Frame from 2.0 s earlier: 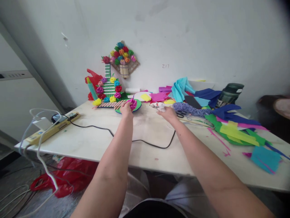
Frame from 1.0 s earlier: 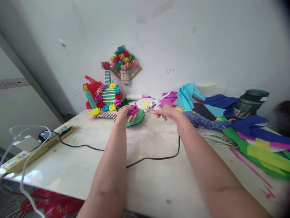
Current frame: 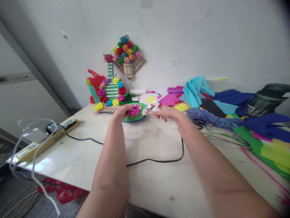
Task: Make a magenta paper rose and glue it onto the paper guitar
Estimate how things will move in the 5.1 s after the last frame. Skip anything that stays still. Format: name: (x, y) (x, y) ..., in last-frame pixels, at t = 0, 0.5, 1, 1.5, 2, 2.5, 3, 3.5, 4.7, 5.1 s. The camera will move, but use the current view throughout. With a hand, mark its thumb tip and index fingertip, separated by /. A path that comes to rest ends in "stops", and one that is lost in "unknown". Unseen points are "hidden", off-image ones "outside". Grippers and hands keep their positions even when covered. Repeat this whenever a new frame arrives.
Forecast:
magenta paper rose: (135, 110) (134, 111) (134, 111) (134, 111) (134, 111) (134, 112) (134, 112) (134, 112) (137, 114) (139, 115)
left hand: (133, 109)/(131, 109) (133, 110)/(131, 109) (133, 110)/(132, 108) (134, 110)/(132, 108) (133, 110)/(132, 108) (133, 110)/(132, 108) (133, 110)/(132, 109) (134, 110)/(132, 109) (138, 112)/(136, 110) (139, 114)/(139, 112)
right hand: (149, 114)/(155, 114) (148, 116)/(156, 115) (148, 117)/(156, 115) (149, 116)/(155, 116) (146, 116)/(155, 115) (148, 116)/(158, 115) (149, 116)/(156, 116) (147, 115)/(156, 115) (155, 111)/(162, 114) (155, 111)/(162, 114)

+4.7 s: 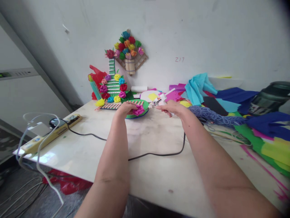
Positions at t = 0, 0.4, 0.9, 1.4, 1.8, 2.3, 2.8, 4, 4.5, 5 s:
magenta paper rose: (139, 110) (140, 112) (141, 113) (140, 112) (140, 112) (140, 112) (143, 109) (153, 112) (155, 113) (153, 114)
white hot glue gun: (158, 102) (158, 101) (159, 101) (161, 100) (163, 100) (161, 114) (160, 119) (160, 129) stops
green paper guitar with yellow flower tip: (129, 108) (129, 108) (129, 108) (129, 108) (129, 108) (126, 112) (125, 111) (134, 107) (136, 110) (138, 116)
left hand: (140, 109)/(138, 107) (140, 110)/(140, 109) (139, 113)/(139, 111) (136, 110)/(136, 106) (127, 103)/(123, 103) (124, 112)/(123, 111) (130, 114)/(128, 112) (138, 110)/(132, 106) (139, 111)/(133, 106) (139, 114)/(136, 108)
right hand: (156, 108)/(163, 110) (156, 107)/(163, 110) (157, 107)/(163, 110) (158, 106)/(164, 110) (158, 106)/(164, 108) (165, 117)/(164, 113) (162, 120)/(165, 117) (160, 120)/(156, 111) (159, 121)/(155, 114) (158, 121)/(154, 116)

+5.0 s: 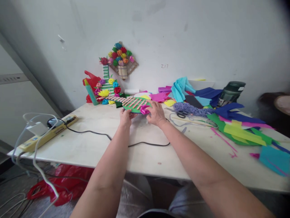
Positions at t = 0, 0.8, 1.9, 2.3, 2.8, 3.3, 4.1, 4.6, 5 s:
magenta paper rose: (144, 110) (146, 110) (146, 109) (145, 109) (144, 108) (144, 105) (149, 109) stops
green paper guitar with yellow flower tip: (131, 103) (133, 104) (132, 105) (132, 105) (130, 108) (128, 97) (134, 94) stops
left hand: (132, 110)/(129, 106) (133, 111)/(132, 107) (134, 110)/(132, 107) (133, 111)/(131, 107) (132, 111)/(130, 109) (131, 108)/(125, 106) (137, 106)/(130, 103) stops
right hand: (149, 115)/(145, 111) (149, 112)/(146, 111) (147, 110)/(147, 111) (147, 110)/(147, 111) (149, 107)/(148, 105) (149, 110)/(152, 101) (146, 115)/(148, 102) (149, 111)/(148, 107) (150, 111)/(148, 105)

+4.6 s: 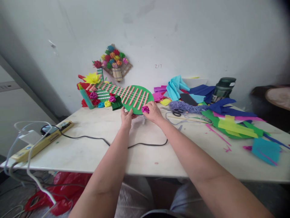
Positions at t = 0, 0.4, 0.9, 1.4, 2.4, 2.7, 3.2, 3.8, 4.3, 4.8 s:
green paper guitar with yellow flower tip: (130, 97) (130, 97) (131, 97) (132, 102) (129, 94) (131, 95) (131, 96) (131, 96) (124, 103) (125, 111)
left hand: (133, 107)/(126, 105) (134, 108)/(127, 105) (135, 108)/(129, 105) (133, 110)/(129, 108) (132, 107)/(126, 105) (133, 108)/(127, 105) (134, 108)/(128, 105) (133, 108)/(127, 105) (128, 110)/(123, 110) (129, 113)/(127, 117)
right hand: (144, 112)/(143, 107) (145, 112)/(144, 106) (145, 110)/(145, 110) (148, 107)/(147, 101) (146, 117)/(142, 101) (144, 117)/(141, 106) (145, 114)/(144, 112) (144, 118)/(141, 107) (154, 109)/(154, 108) (155, 118)/(155, 113)

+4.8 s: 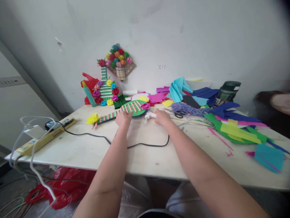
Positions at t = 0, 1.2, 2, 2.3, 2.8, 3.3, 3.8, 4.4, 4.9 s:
white hot glue gun: (151, 115) (161, 109) (160, 113) (156, 114) (150, 114) (148, 114) (150, 113) (155, 111) (156, 111)
left hand: (132, 113)/(129, 116) (141, 120)/(144, 115) (140, 114)/(140, 116) stops
right hand: (157, 119)/(157, 113) (158, 114)/(158, 114) (158, 117)/(162, 119) (155, 118)/(159, 119) (153, 117)/(156, 118) (151, 117)/(155, 118) (152, 117)/(157, 117) (153, 115)/(157, 115) (155, 115)/(159, 116)

